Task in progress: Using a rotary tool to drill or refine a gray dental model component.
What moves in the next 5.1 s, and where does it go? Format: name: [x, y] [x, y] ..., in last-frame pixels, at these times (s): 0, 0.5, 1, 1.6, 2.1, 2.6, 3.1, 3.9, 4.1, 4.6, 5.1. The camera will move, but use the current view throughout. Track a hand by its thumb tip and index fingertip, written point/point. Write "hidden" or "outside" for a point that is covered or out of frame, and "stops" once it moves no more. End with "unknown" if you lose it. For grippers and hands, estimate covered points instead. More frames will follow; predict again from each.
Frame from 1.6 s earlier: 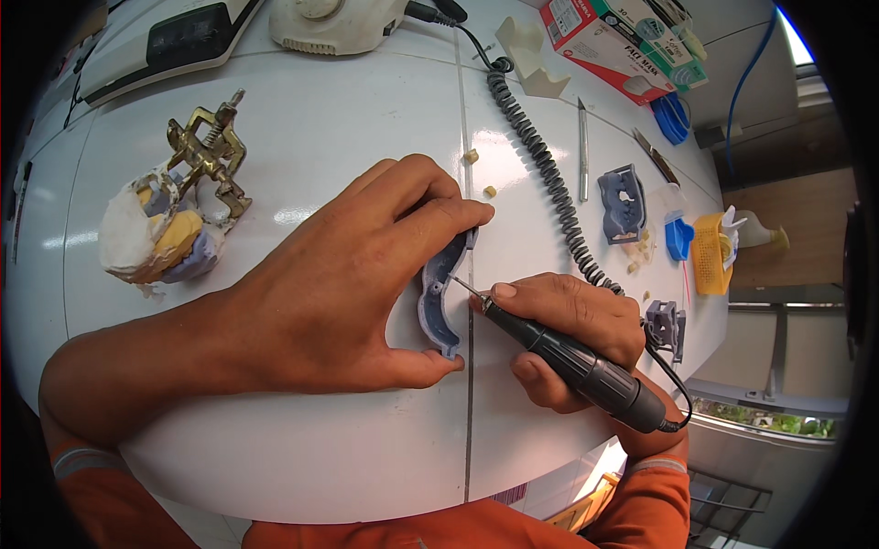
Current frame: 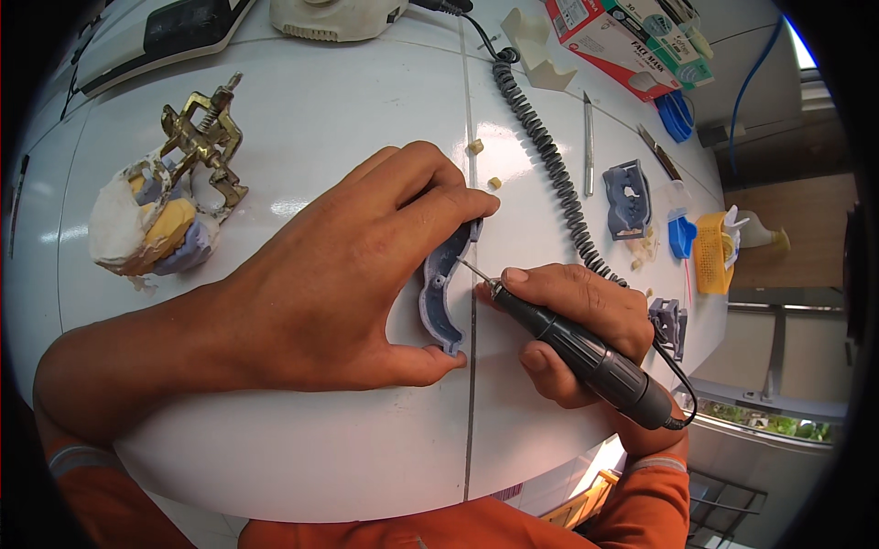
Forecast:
gray arch-shaped dental model: [435, 284] [434, 283] [435, 283] [441, 270] [439, 253] [434, 253] [434, 237] [442, 248] [433, 257] [430, 278] [437, 271]
black rotary tool handpiece: [586, 355] [580, 362] [585, 356] [625, 306] [634, 248] [643, 230] [643, 229] [650, 261] [628, 292] [593, 341] [598, 345]
left hand: [438, 346]/[494, 206] [435, 345]/[494, 204] [437, 344]/[494, 207] [437, 342]/[503, 200] [414, 318]/[472, 178] [402, 296]/[453, 205] [416, 297]/[453, 189] [421, 320]/[470, 133] [415, 324]/[479, 170] [417, 347]/[497, 195] [430, 348]/[496, 191]
right hand: [520, 343]/[512, 272] [510, 354]/[498, 283] [516, 346]/[506, 274] [585, 301]/[565, 214] [615, 214]/[561, 168] [623, 200]/[569, 164] [629, 203]/[568, 150] [666, 233]/[586, 178] [606, 289]/[553, 207] [534, 354]/[509, 270] [540, 357]/[520, 269]

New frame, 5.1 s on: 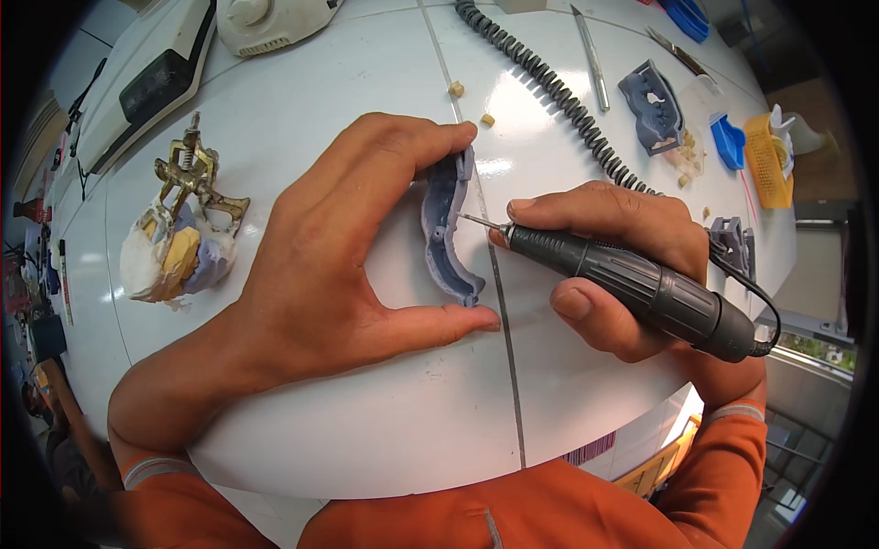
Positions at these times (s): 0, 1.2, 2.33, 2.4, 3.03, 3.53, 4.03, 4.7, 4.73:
gray arch-shaped dental model: [439, 231] [457, 242] [463, 240] [462, 239] [455, 249] [447, 244] [451, 251] [456, 245] [458, 245]
black rotary tool handpiece: [632, 284] [659, 261] [640, 299] [640, 299] [645, 289] [638, 291] [634, 302] stops
left hand: [458, 310]/[475, 134] [479, 333]/[495, 139] [472, 318]/[487, 149] [469, 317]/[487, 147] [473, 322]/[496, 145] [461, 316]/[486, 147] [466, 325]/[487, 159] stops
right hand: [566, 305]/[528, 210] [613, 265]/[543, 213] [567, 312]/[537, 233] [566, 311]/[535, 234] [577, 304]/[537, 229] [567, 310]/[531, 226] [551, 313]/[523, 228] [561, 305]/[530, 227] [560, 307]/[529, 229]

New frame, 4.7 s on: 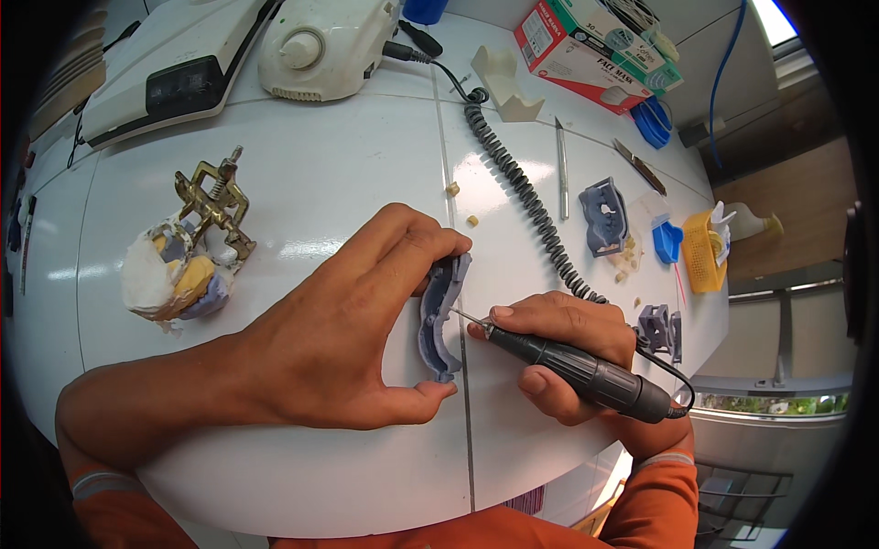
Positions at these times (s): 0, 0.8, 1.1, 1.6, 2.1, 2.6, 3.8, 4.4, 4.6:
left hand: [432, 386]/[466, 251] [439, 398]/[463, 256] stops

